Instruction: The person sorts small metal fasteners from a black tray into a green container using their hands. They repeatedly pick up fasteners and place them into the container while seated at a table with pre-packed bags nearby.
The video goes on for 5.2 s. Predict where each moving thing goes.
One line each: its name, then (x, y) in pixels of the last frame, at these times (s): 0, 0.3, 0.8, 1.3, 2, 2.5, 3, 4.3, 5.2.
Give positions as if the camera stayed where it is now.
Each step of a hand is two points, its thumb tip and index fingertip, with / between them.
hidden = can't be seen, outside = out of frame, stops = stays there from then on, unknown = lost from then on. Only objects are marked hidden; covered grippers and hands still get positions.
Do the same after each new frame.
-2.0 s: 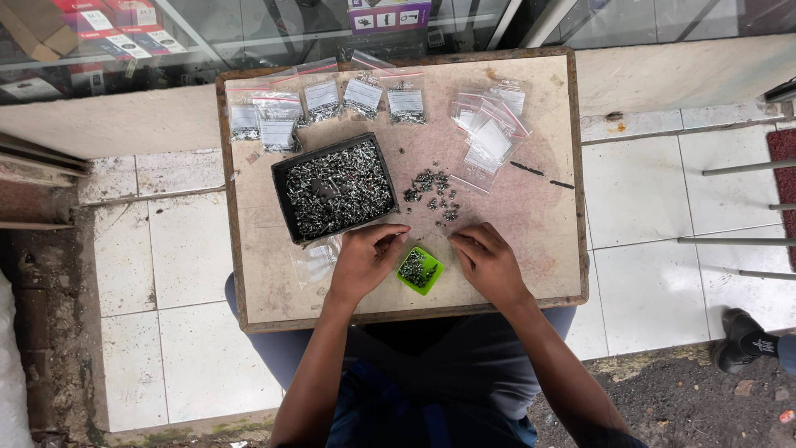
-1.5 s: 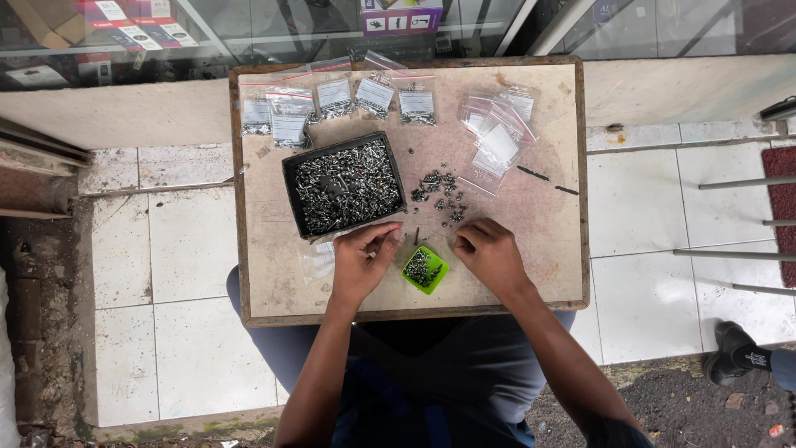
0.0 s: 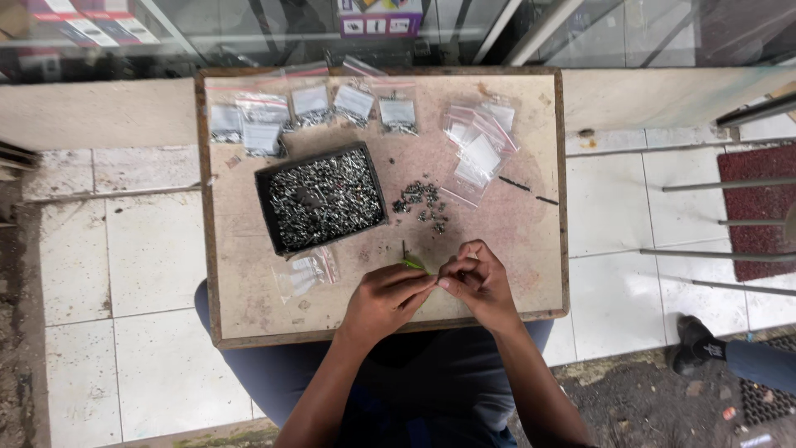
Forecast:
small metal fastener: hidden hidden hidden hidden hidden (446, 230) (431, 282) hidden hidden
left hand: (432, 280)/(437, 281) (417, 287)/(421, 286) (407, 288)/(411, 286) (399, 289)/(401, 286) (396, 291)/(398, 284) (399, 287)/(397, 278) (428, 285)/(433, 282) (410, 270)/(417, 263) (421, 274)/(417, 262)
right hand: (440, 280)/(456, 262) (445, 246)/(448, 237) (444, 234)/(445, 230) (450, 231)/(449, 223) (434, 291)/(430, 279) (454, 231)/(449, 228) (433, 282)/(427, 288) (445, 235)/(442, 226) (445, 234)/(447, 222)

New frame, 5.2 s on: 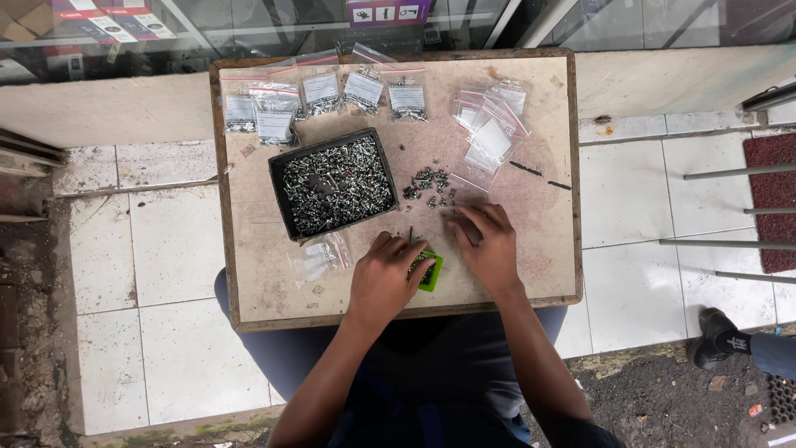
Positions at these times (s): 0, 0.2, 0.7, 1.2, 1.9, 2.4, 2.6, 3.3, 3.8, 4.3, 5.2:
small metal fastener: hidden hidden (459, 215) (476, 238) hidden hidden hidden hidden hidden hidden hidden
left hand: (430, 257)/(425, 245) (440, 222)/(444, 214) (453, 222)/(454, 219) (464, 229)/(460, 245) (429, 231)/(434, 228) (443, 210)/(445, 205) (457, 217)/(459, 215) (439, 223)/(442, 216) (446, 211)/(448, 201) (446, 206)/(449, 196) (425, 217)/(436, 200)
right hand: (454, 217)/(455, 205) (458, 210)/(457, 206) (466, 217)/(464, 214) (477, 239)/(476, 238) (454, 212)/(457, 203) (464, 208)/(460, 205) (468, 211)/(466, 210) (454, 196)/(455, 185) (457, 198)/(457, 195) (466, 198)/(465, 194) (443, 206)/(438, 192)

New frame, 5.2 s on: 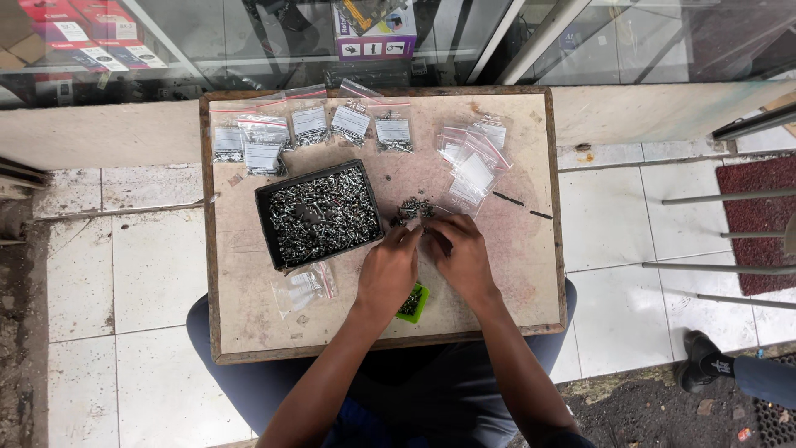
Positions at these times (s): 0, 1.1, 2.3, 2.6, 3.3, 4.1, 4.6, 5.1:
left hand: (411, 248)/(421, 232) (436, 245)/(438, 240) (413, 246)/(411, 238) (410, 243)/(410, 240) (400, 309)/(399, 307) (381, 282)/(384, 277) (380, 277)/(385, 270) (381, 251)/(387, 244)
right hand: (429, 237)/(424, 223) (450, 246)/(449, 242) (427, 235)/(424, 232) (446, 245)/(441, 241) (427, 289)/(419, 279) (394, 275)/(392, 280) (426, 281)/(421, 280) (415, 244)/(421, 228)

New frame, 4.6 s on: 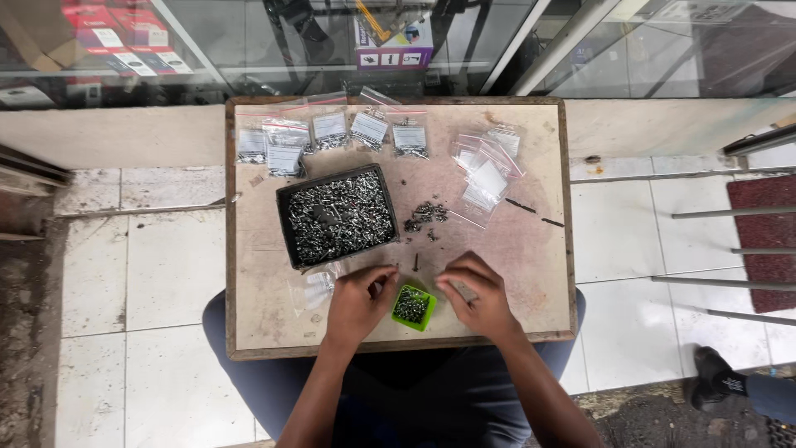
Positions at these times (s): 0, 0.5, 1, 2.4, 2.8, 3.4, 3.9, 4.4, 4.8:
left hand: (393, 277)/(399, 269) (394, 251)/(400, 245) (397, 289)/(397, 281) (379, 300)/(379, 286) (370, 289)/(375, 285) (370, 288)/(376, 281) (415, 272)/(420, 263) (421, 253)/(424, 244) (421, 250)/(423, 245)
right hand: (439, 280)/(435, 279) (429, 245)/(435, 230) (440, 244)/(438, 238) (433, 288)/(430, 279) (446, 282)/(442, 275) (450, 276)/(446, 271) (436, 232)/(426, 223) (434, 238)/(426, 233) (444, 240)/(438, 237)

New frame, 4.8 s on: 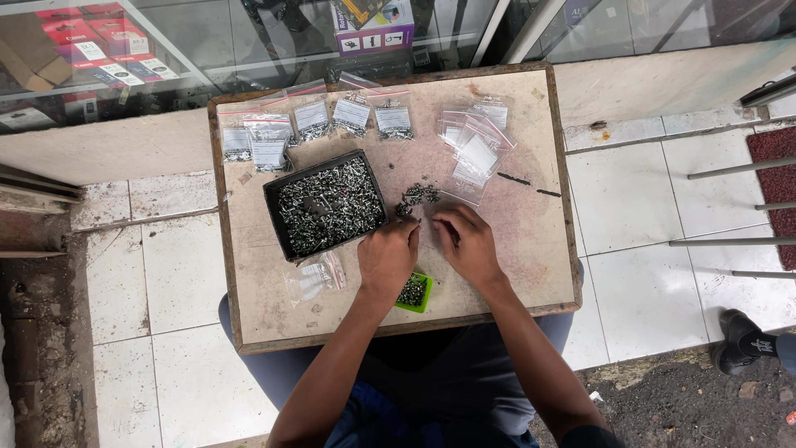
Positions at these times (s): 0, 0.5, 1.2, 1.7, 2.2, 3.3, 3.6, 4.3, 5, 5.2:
small metal fastener: hidden hidden hidden hidden hidden (410, 208) (415, 251) hidden hidden hidden
left hand: (416, 233)/(418, 228) (407, 285)/(405, 278) (400, 233)/(397, 219) (402, 228)/(401, 225) (408, 298)/(409, 291) (405, 268)/(406, 258) (418, 268)/(412, 250) (388, 253)/(387, 251) stops
right hand: (436, 221)/(430, 219) (420, 288)/(418, 272) (431, 202)/(426, 198) (434, 202)/(430, 199) (422, 280)/(412, 267) (412, 214)/(414, 208) (415, 253)/(417, 250) (429, 202)/(425, 198) (426, 208)/(422, 203) (427, 210)/(427, 206)

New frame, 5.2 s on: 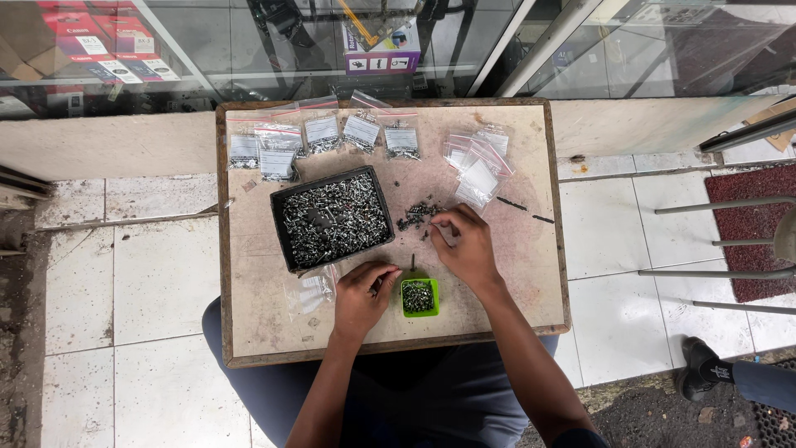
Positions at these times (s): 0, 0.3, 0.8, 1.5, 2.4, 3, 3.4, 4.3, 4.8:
small metal fastener: hidden hidden (420, 222) (422, 258) hidden hidden hidden hidden hidden
small metal fastener: hidden hidden hidden hidden hidden hidden hidden (425, 200) (427, 286)
left hand: (395, 268)/(395, 267) (400, 278)/(398, 276) (402, 268)/(409, 265) (421, 272)/(418, 258) (412, 282)/(413, 276) (409, 279)/(408, 272) (405, 279)/(401, 275) (393, 293)/(397, 284) (424, 291)/(427, 288)
right hand: (432, 228)/(433, 224) (436, 291)/(431, 286) (424, 225)/(418, 218) (420, 257)/(431, 248) (428, 213)/(422, 199) (425, 211)/(424, 205) (468, 226)/(467, 221) (429, 203)/(426, 198) (428, 285)/(421, 291)

